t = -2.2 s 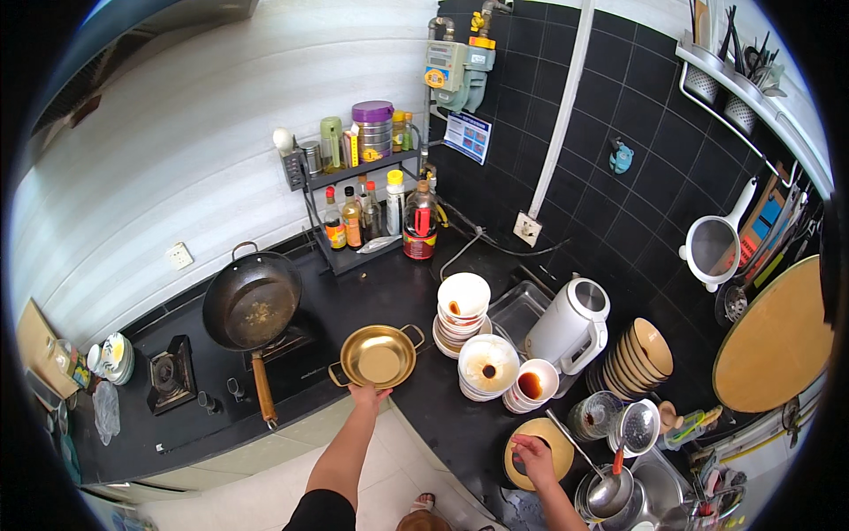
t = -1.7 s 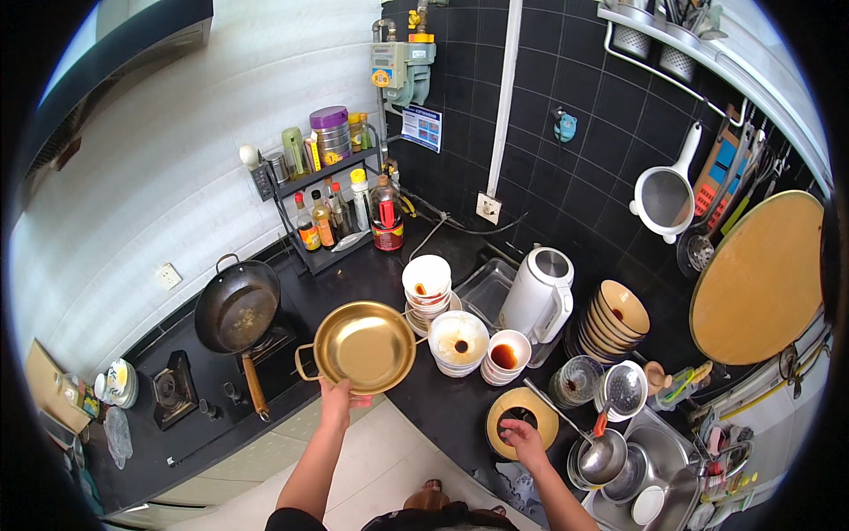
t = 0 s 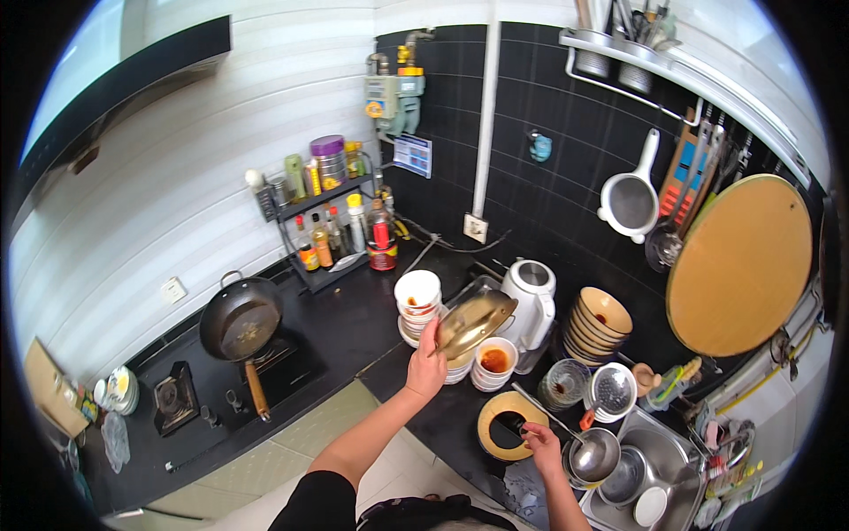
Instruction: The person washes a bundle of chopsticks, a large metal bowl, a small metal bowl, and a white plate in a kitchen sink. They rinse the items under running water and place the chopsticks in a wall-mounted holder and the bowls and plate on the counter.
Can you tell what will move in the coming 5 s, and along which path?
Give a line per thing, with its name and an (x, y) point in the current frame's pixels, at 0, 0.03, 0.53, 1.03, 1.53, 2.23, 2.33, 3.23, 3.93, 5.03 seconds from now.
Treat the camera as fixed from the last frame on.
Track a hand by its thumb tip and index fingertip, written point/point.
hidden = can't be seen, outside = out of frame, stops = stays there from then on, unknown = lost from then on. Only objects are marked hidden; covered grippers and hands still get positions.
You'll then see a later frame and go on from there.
gold two-handled pan: (472, 323) (462, 323) (364, 365) (366, 357) (360, 351) (392, 364) stops
shallow white bowl: (650, 506) (650, 506) (650, 506) (650, 506) (650, 506) (650, 506) (650, 506) (644, 517) (651, 503) (664, 496)
left hand: (437, 351)/(433, 320) (430, 352)/(422, 321) (356, 383)/(346, 381) (364, 372)/(358, 370) (362, 374)/(359, 387) (558, 427)/(546, 413) (593, 441)/(587, 424) (635, 500)/(637, 496) (641, 506)/(635, 494) (643, 506)/(642, 496)
right hand: (530, 436)/(529, 427) (527, 435)/(527, 426) (511, 421)/(510, 412) (529, 431)/(529, 422) (555, 469)/(556, 461) (624, 519)/(624, 519) (621, 526)/(620, 526) (644, 529)/outside (648, 498)/(653, 495) (647, 494)/(656, 475)

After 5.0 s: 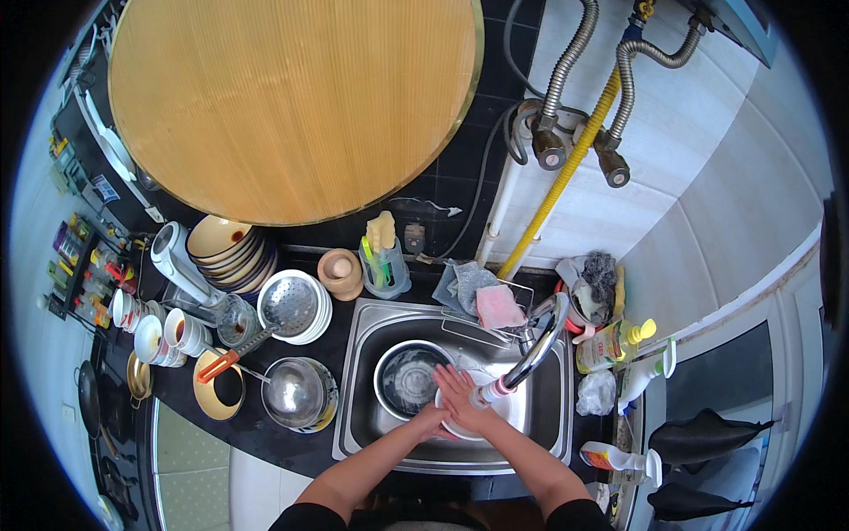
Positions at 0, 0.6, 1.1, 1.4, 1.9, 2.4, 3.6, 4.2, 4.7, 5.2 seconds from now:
shallow white bowl: (471, 404) (464, 388) (471, 393) (468, 385) (454, 386) (466, 394) (478, 386) (473, 378) (481, 397) (464, 402)
left hand: (450, 419)/(454, 399) (456, 398)/(438, 374) (450, 419)/(460, 415) (468, 412)/(466, 406) (463, 408)/(459, 404) (446, 391)/(452, 384) (480, 416)/(478, 388) (479, 397)/(468, 370) (451, 373)/(458, 376) (441, 381)/(448, 388)
right hand: (444, 404)/(440, 377) (483, 400)/(488, 391) (495, 405)/(494, 395) (472, 386)/(483, 367) (457, 392)/(461, 363) (505, 390)/(488, 387) (513, 397)/(503, 388) (507, 394)/(498, 385) (517, 408)/(507, 398) (501, 391)/(485, 387)

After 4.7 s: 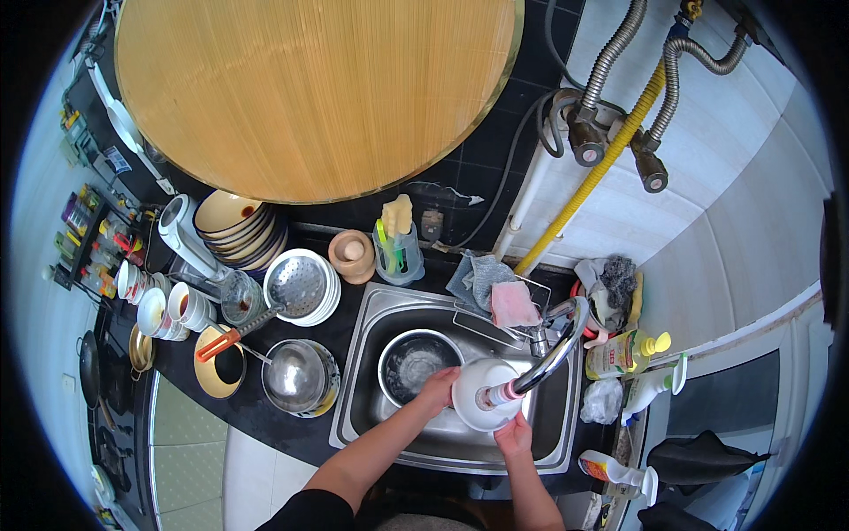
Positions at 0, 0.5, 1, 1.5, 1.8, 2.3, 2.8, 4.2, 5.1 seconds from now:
shallow white bowl: (486, 394) (467, 398) (480, 405) (453, 388) (453, 388) (467, 398) (405, 418) (125, 369) (150, 342)
left hand: (456, 367)/(464, 370) (446, 375)/(452, 382) (456, 386)/(461, 385) (456, 383)/(449, 384) (433, 402)/(429, 378) (457, 399)/(446, 385) (429, 436)/(400, 390) (139, 387)/(139, 379) (158, 351)/(162, 354)
right hand: (520, 408)/(511, 397) (505, 390)/(490, 384) (519, 391)/(503, 385) (455, 410)/(458, 405) (481, 414)/(486, 398) (487, 411)/(487, 398) (395, 404)/(393, 392) (202, 342)/(201, 332) (213, 310)/(220, 299)

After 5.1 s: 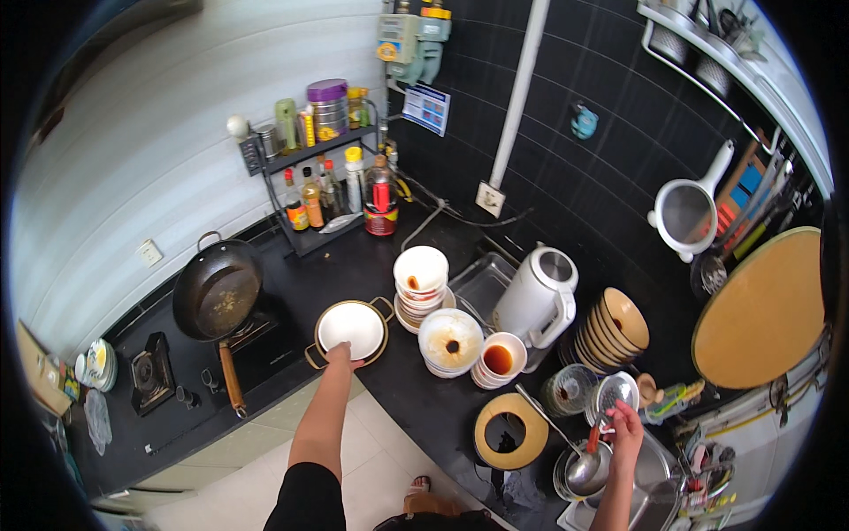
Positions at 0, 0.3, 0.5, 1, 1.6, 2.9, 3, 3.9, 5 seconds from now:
steel ladle: (586, 469) (586, 469) (586, 469) (586, 469) (586, 469) (628, 400) (619, 393) (614, 399) (621, 401)
small steel bowl: (581, 474) (581, 474) (581, 474) (581, 474) (581, 474) (581, 474) (581, 474) (583, 468) (598, 461)
left hand: (348, 340)/(344, 342) (352, 338)/(343, 342) (362, 344)/(355, 345) (431, 388)/(430, 378) (540, 429)/(542, 425) (591, 402)/(586, 399) (581, 396)/(576, 394) (571, 401)/(573, 394) (551, 474)/(545, 485)
right hand: (620, 412)/(619, 402) (641, 431)/(641, 422) (643, 453)/(644, 444) (594, 479)/(594, 485) (579, 481)/(586, 477) (586, 485)/(585, 479) (586, 486)/(585, 480) (583, 482)/(589, 481) (598, 473)/(595, 466)

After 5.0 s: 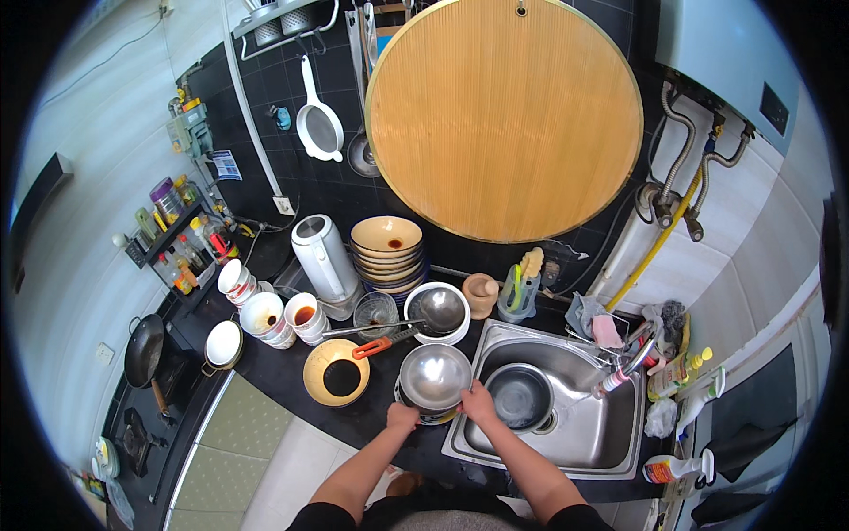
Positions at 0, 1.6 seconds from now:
small steel bowl: (435, 376) (528, 423)
yellow floral plate: (427, 410) (588, 421)
left hand: (417, 406)/(417, 419) (499, 428)/(497, 421)
right hand: (465, 390)/(463, 385) (595, 444)/(592, 443)

